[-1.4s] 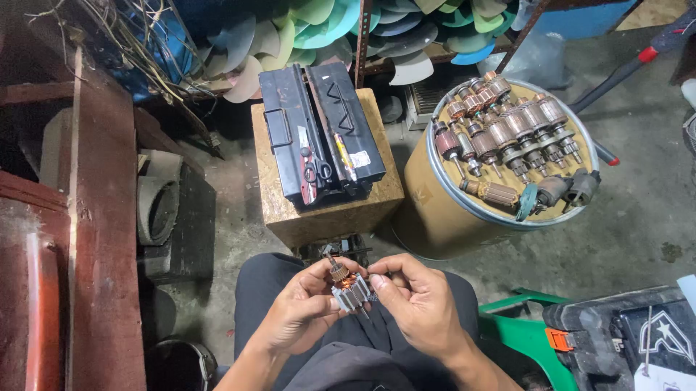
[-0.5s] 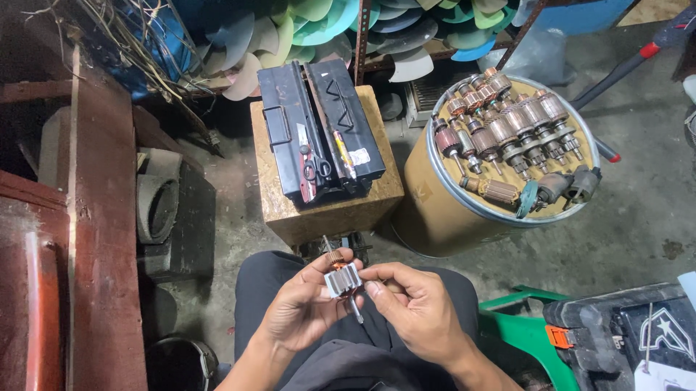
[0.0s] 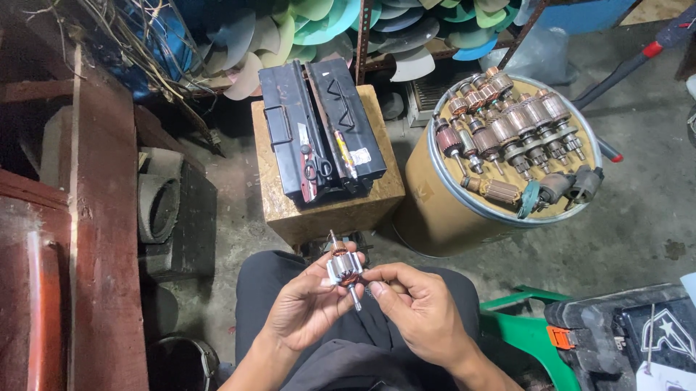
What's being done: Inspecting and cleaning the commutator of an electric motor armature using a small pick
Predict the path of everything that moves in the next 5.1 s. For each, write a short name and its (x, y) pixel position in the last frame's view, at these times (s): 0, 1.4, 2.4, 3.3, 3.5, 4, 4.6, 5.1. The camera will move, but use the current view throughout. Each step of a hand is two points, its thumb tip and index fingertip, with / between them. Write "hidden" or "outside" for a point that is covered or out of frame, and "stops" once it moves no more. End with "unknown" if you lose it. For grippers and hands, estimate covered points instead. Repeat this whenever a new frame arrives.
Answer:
small motor armature with silver slotted core and copper windings: (344, 268) (348, 257) (343, 255) (346, 262) (351, 268) (354, 275) stops
left hand: (335, 286)/(351, 249) (335, 271)/(352, 244) (333, 267)/(343, 241) (340, 268)/(347, 252) (347, 273)/(351, 260) (354, 278)/(355, 263) (356, 286)/(357, 261) (354, 285)/(352, 249)
right hand: (376, 288)/(365, 281) (378, 288)/(369, 280) (375, 298)/(368, 299) (374, 290)/(364, 284) (379, 276)/(364, 271) (373, 267)/(368, 265) (364, 265)/(370, 263) (366, 263)/(371, 262)

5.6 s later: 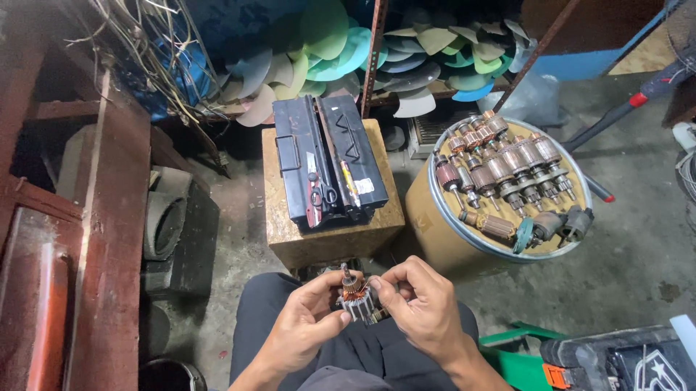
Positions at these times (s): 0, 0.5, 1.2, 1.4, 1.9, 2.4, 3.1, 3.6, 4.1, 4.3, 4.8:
small motor armature with silver slotted core and copper windings: (357, 300) (352, 293) (338, 280) (329, 277) (326, 262) (340, 268) (345, 287) (348, 294) stops
left hand: (349, 314)/(357, 277) (342, 305)/(358, 275) (329, 294)/(340, 261) (318, 288)/(333, 256) (316, 276)/(330, 247) (328, 272)/(340, 257) (344, 290)/(339, 281) (350, 300)/(347, 280) (347, 303)/(350, 273) (343, 307)/(348, 275) (339, 311)/(348, 279)
right hand: (377, 283)/(385, 290) (373, 274)/(382, 286) (359, 263)/(368, 274) (354, 266)/(358, 273) (356, 273)/(346, 266) (365, 286)/(356, 285) (367, 286)/(362, 277) (362, 278)/(364, 273) (363, 270)/(377, 280) (365, 270)/(378, 280) (366, 276)/(377, 286)

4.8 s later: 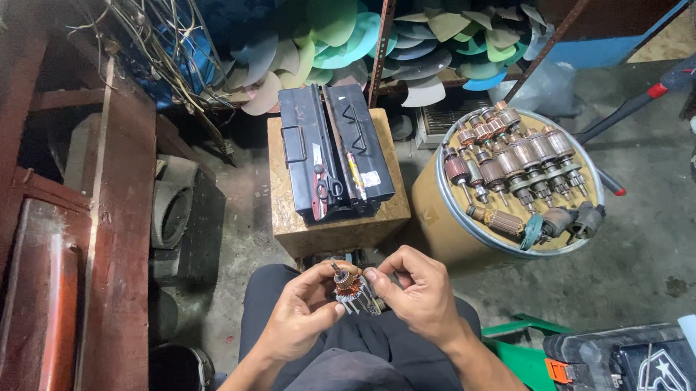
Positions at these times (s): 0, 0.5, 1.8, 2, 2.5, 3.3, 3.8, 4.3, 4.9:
small motor armature with silver slotted core and copper windings: (351, 291) (350, 292) (349, 279) (348, 284) (353, 289) (354, 294) (353, 296) (350, 297) (338, 278)
left hand: (343, 307)/(352, 275) (342, 305)/(350, 272) (345, 279)/(343, 267) (347, 285)/(343, 273) (353, 292)/(351, 274) (345, 309)/(355, 276) (342, 312)/(353, 280) (342, 310)/(351, 278) (327, 289)/(342, 259)
right hand: (371, 272)/(382, 282) (369, 274)/(381, 286) (370, 291)/(358, 288) (371, 282)/(367, 277) (365, 272)/(369, 270) (372, 275)/(386, 286) (372, 278)/(384, 289) (371, 280)/(383, 291) (372, 291)/(361, 281)

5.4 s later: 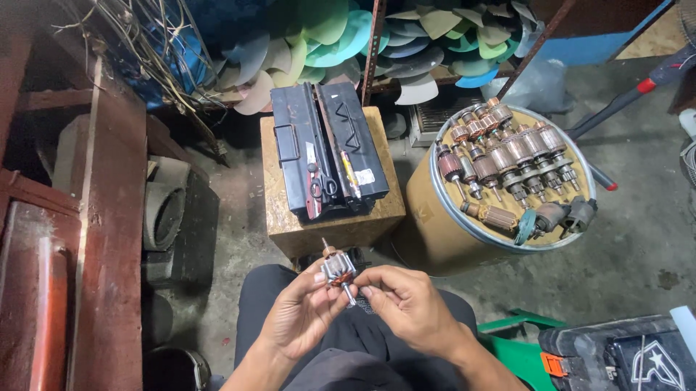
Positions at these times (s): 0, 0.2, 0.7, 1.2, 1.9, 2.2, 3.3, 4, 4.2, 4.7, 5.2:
small motor armature with silver slotted core and copper windings: (337, 267) (340, 272) (341, 279) (346, 284) (350, 287) (350, 292) (345, 294) (337, 267) (336, 265) (341, 273) (341, 277)
left hand: (325, 275)/(336, 256) (331, 275)/(334, 258) (341, 279)/(337, 270) (346, 292)/(347, 264) (346, 298)/(351, 265) (344, 304)/(355, 271) (336, 307)/(347, 273) (323, 277)/(339, 250) (321, 275)/(339, 251) (335, 272)/(334, 264) (339, 273)/(335, 270)
right hand: (366, 291)/(356, 288) (361, 291)/(356, 291) (361, 274)/(358, 270) (355, 270)/(364, 272) (367, 268)/(382, 278) (370, 270)/(387, 281) (367, 276)/(380, 286) (366, 284)/(357, 276) (365, 284)/(355, 279) (362, 294)/(353, 287) (363, 278)/(356, 273)

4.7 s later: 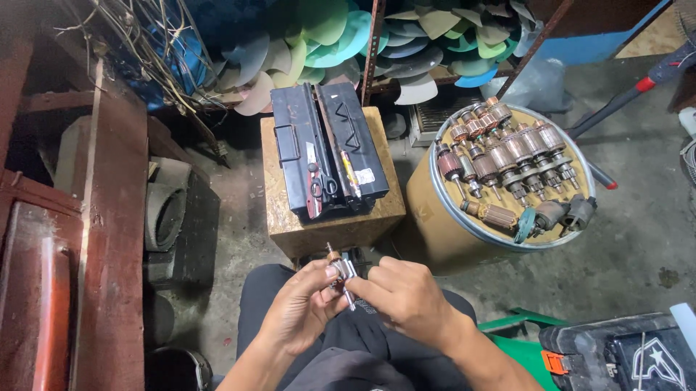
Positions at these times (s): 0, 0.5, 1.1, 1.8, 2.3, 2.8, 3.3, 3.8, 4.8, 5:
small motor armature with silver slotted core and copper windings: (340, 272) (340, 276) (344, 282) (348, 284) (348, 289) (348, 291) (343, 293) (331, 270) (343, 277) (346, 278)
left hand: (334, 270)/(334, 263) (339, 271)/(334, 269) (345, 283)/(342, 267) (348, 299)/(347, 267) (342, 304)/(349, 272) (340, 305)/(349, 276) (335, 304)/(347, 271) (320, 280)/(335, 250) (340, 272)/(341, 266) (345, 274)/(343, 271)
right hand: (361, 292)/(352, 285) (363, 276)/(356, 271) (361, 272)/(362, 268) (365, 266)/(374, 267) (368, 270)/(381, 281) (369, 273)/(379, 282) (366, 277)/(376, 286) (368, 291)/(356, 279) (367, 287)/(361, 277) (365, 278)/(363, 273)

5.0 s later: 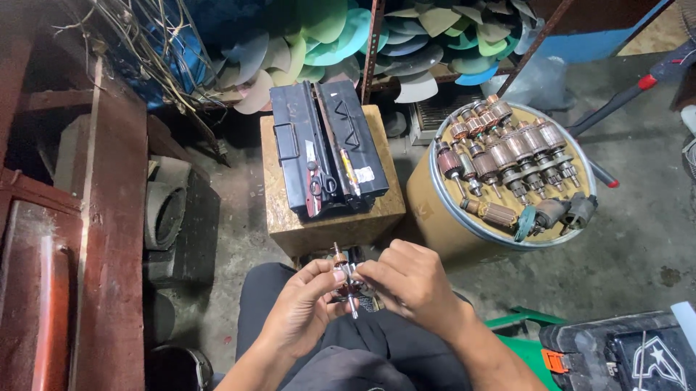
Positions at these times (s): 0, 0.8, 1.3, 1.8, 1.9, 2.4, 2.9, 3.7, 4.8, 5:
small motor armature with silver slotted core and copper windings: (346, 277) (350, 282) (350, 290) (349, 291) (348, 292) (337, 280) (334, 237) (345, 266) (351, 278) (350, 280)
left hand: (344, 273)/(342, 270) (352, 291)/(351, 261) (344, 307)/(352, 275) (341, 304)/(350, 274) (341, 305)/(349, 274) (323, 289)/(340, 258) (316, 249)/(339, 210) (338, 262)/(338, 256) (350, 287)/(349, 257) (345, 295)/(343, 263)
right hand: (364, 277)/(362, 272) (365, 263)/(376, 270) (368, 272)/(377, 279) (368, 274)/(378, 283) (366, 276)/(376, 283) (369, 286)/(360, 279) (374, 267)/(362, 256) (364, 286)/(357, 272) (368, 257)/(378, 266) (370, 261)/(380, 269)

